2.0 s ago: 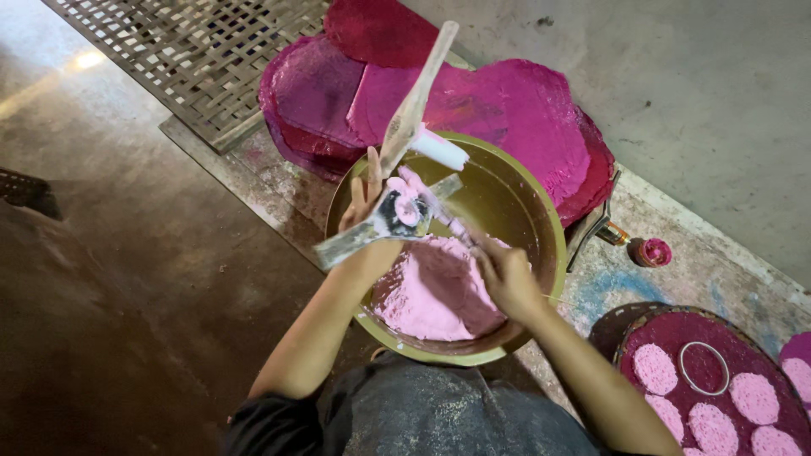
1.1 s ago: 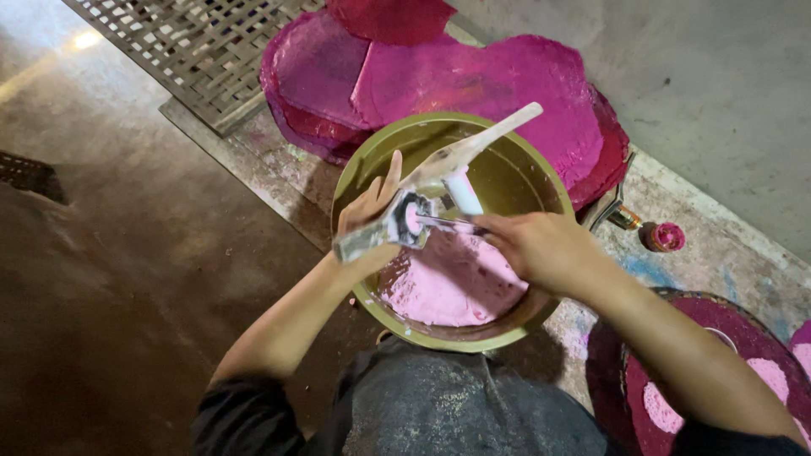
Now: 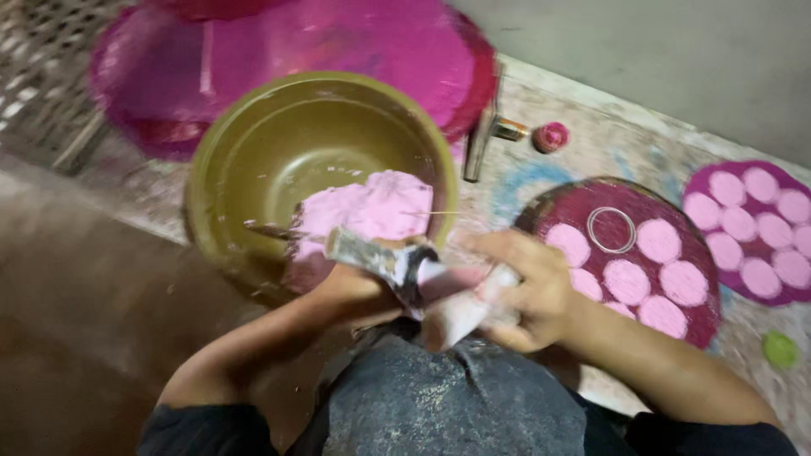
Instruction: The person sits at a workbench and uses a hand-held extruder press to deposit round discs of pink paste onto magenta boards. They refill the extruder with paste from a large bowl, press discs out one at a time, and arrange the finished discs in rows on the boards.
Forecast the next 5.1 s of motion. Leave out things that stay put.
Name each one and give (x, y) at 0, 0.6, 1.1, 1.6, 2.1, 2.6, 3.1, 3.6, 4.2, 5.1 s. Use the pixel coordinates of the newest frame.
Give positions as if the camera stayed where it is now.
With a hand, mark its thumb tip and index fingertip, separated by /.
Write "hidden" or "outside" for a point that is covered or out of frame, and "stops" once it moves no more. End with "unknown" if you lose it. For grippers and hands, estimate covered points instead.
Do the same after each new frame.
hand-held extruder press: (424, 281) (679, 286) (800, 327) (739, 285) (659, 220) (625, 203) (623, 189) (632, 192) (649, 189) (744, 382)
white ring mold: (611, 229) (611, 229) (611, 229) (564, 240) (563, 241) (563, 241) (563, 241) (563, 241) (563, 241) (469, 228)
dark red round sheet with pink discs: (623, 263) (623, 263) (593, 273) (602, 264) (613, 260) stops
round woven bamboo tray: (617, 260) (617, 260) (587, 269) (598, 262) (607, 258) stops
left hand: (447, 298)/(440, 280) (572, 247)/(592, 219) (521, 221)/(522, 203) (538, 260)/(550, 233) (557, 143)/(588, 161) (518, 148)/(533, 166) (524, 128)/(534, 151) (533, 141)/(544, 159) (553, 174)/(570, 160) (480, 257)/(468, 200)
right hand: (479, 313)/(468, 280) (642, 369)/(606, 337) (718, 398)/(708, 346) (695, 365)/(666, 326) (663, 287)/(628, 315) (626, 252)/(618, 292) (616, 244)/(606, 245) (628, 239)/(619, 238) (650, 266)/(620, 264) (702, 417)/(723, 443)

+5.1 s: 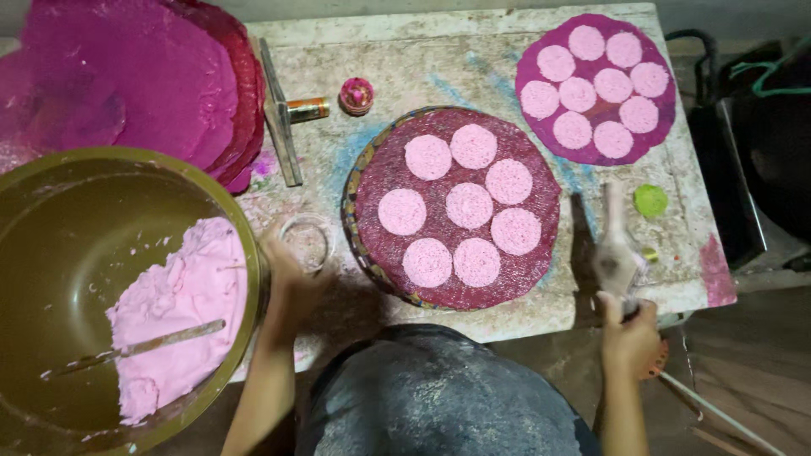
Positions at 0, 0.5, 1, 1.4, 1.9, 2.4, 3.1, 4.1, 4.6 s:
hand-held extruder press: (617, 260) (584, 258) (606, 271) (606, 271) (606, 271) (606, 271) (614, 234) (680, 255) (653, 250)
white ring mold: (304, 244) (319, 247) (354, 251) (383, 255) (420, 260) stops
dark red round sheet with pink discs: (456, 209) (456, 209) (452, 210) (536, 189) (640, 164) (628, 165) stops
magenta round sheet: (146, 82) (146, 82) (146, 82) (146, 82) (146, 82) (146, 82) (111, 76) (446, 150) (457, 206)
left hand: (338, 262)/(291, 215) (344, 257)/(324, 228) (361, 185)/(342, 167) (444, 138)/(429, 135) (565, 103)/(559, 93) (263, 115)/(225, 101) (233, 110)/(210, 109) (462, 217)/(496, 194) (495, 292)/(511, 257)
right hand: (608, 294)/(633, 307) (580, 276)/(607, 272) (532, 188)/(543, 182) (628, 161)/(627, 161) (739, 152)/(756, 147) (583, 245)/(591, 227) (586, 233)/(608, 208) (621, 288)/(662, 270) (611, 284)/(645, 264)

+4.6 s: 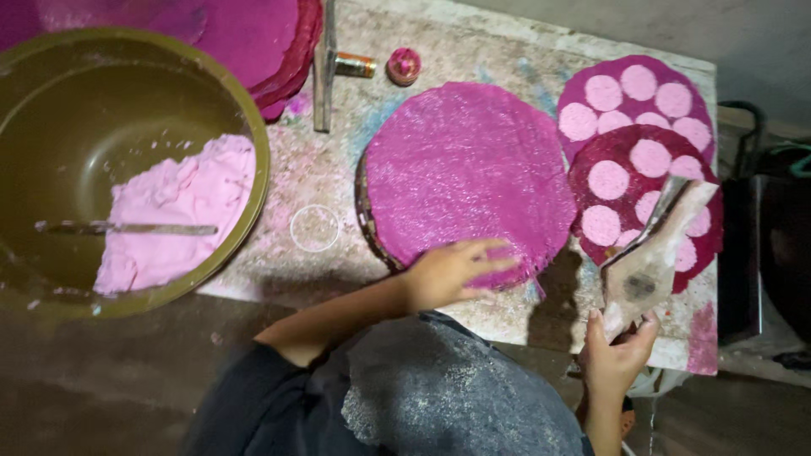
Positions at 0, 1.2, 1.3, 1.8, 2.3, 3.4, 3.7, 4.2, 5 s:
hand-held extruder press: (642, 270) (215, 382) (138, 398) outside outside outside outside outside outside
narrow metal spatula: (127, 228) (127, 228) (127, 228) (127, 228) (133, 223) (136, 194) (5, 234) (21, 221) outside
left hand: (479, 286)/(504, 255) (342, 335)/(354, 321) (298, 339)/(315, 326) (53, 301)/(103, 294) (52, 220)/(51, 218) (95, 211)/(51, 166) (121, 220)/(84, 177) (91, 215)/(38, 163) (64, 203)/outside
right hand: (595, 314)/(634, 303) (370, 341)/(359, 280) (342, 366)/(338, 297) (241, 217)/(224, 212) (202, 229)/(178, 207) (210, 188)/(208, 181) (125, 213)/(77, 202) (145, 210)/(109, 194) (71, 210)/(34, 190)

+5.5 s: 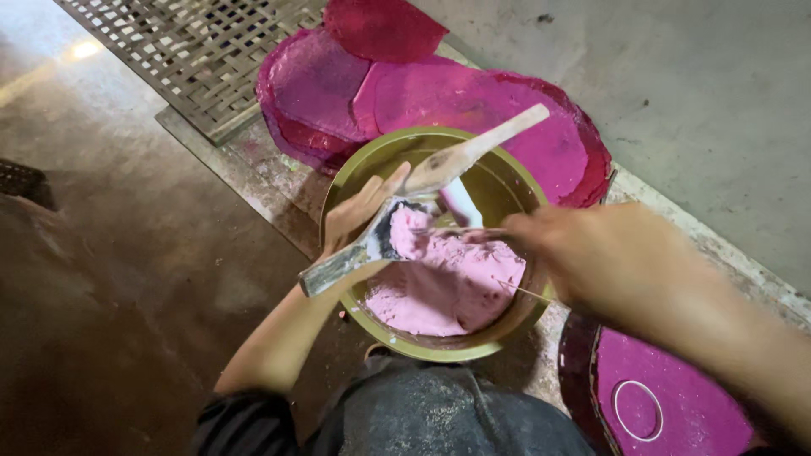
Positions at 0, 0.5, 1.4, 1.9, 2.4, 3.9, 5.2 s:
hand-held extruder press: (403, 222) (367, 198) (331, 148) (497, 306) (684, 433) (696, 404) (690, 392)
narrow metal spatula: (463, 232) (439, 198) (409, 268) (408, 277) (406, 286) stops
left hand: (417, 226)/(403, 167) (393, 197)/(384, 168) (361, 183)/(354, 167) (492, 346)/(509, 317) (648, 442)/(652, 428) (625, 305)/(641, 312) (637, 288)/(663, 297)
right hand: (552, 260)/(517, 235) (490, 251)/(469, 197) (452, 290)/(435, 259) (649, 298)/(619, 224) outside outside (745, 450)/(698, 430)

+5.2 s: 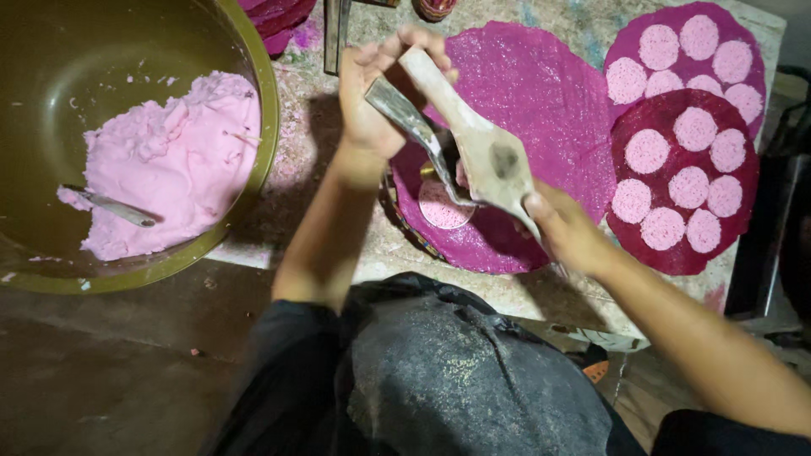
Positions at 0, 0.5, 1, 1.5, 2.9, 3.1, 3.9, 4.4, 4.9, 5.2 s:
hand-held extruder press: (479, 162) (623, 188) (600, 191) (472, 115) (464, 103) (460, 92) (664, 185) (425, 270) (268, 320) (158, 220)
narrow metal spatula: (109, 205) (109, 205) (109, 205) (109, 205) (109, 205) (109, 205) (109, 205) (109, 205) (109, 205) (124, 183)
white ring mold: (446, 200) (449, 201) (439, 141) (437, 143) (437, 143) (437, 143) (448, 113) (470, 82) stops
left hand: (383, 62)/(418, 60) (447, 237)/(455, 156) (456, 164)/(441, 81) (338, 15)/(379, 45) (358, 7)/(383, 36) outside/(381, 22) (441, 149)/(447, 49) (412, 321)/(476, 262) (218, 257)/(221, 249) (96, 267)/(139, 253)
right hand: (535, 197)/(513, 191) (655, 267)/(603, 206) (627, 249)/(567, 215) (523, 130)/(527, 177) (508, 116)/(510, 127) (502, 115)/(506, 131) (652, 239)/(607, 212) (497, 298)/(538, 258) (327, 354)/(354, 306) (224, 82)/(170, 90)

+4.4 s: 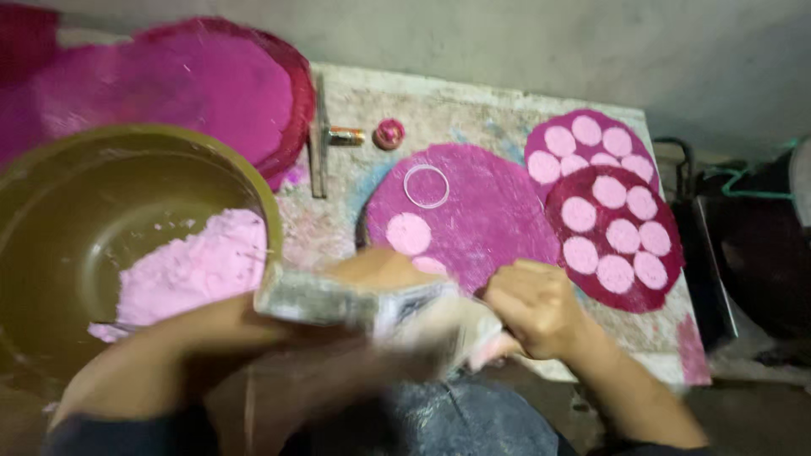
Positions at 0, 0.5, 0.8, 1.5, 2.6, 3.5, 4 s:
hand-held extruder press: (412, 323) (285, 401) (184, 331) outside (128, 300) (118, 296) (111, 295)
narrow metal spatula: (114, 328) (114, 328) (134, 308) (175, 268) (117, 303) hidden hidden
left hand: (409, 367)/(450, 308) (233, 361)/(235, 353) (128, 383)/(165, 366) (34, 318)/(11, 325) (156, 300)/(117, 260) (151, 294)/(133, 264) (141, 295)/(112, 259)
right hand: (471, 333)/(497, 297) (343, 395)/(360, 360) (249, 212)/(213, 222) (217, 271)/(199, 263) (172, 293)/(159, 283) (153, 290)/(136, 282) (130, 305)/(109, 292)

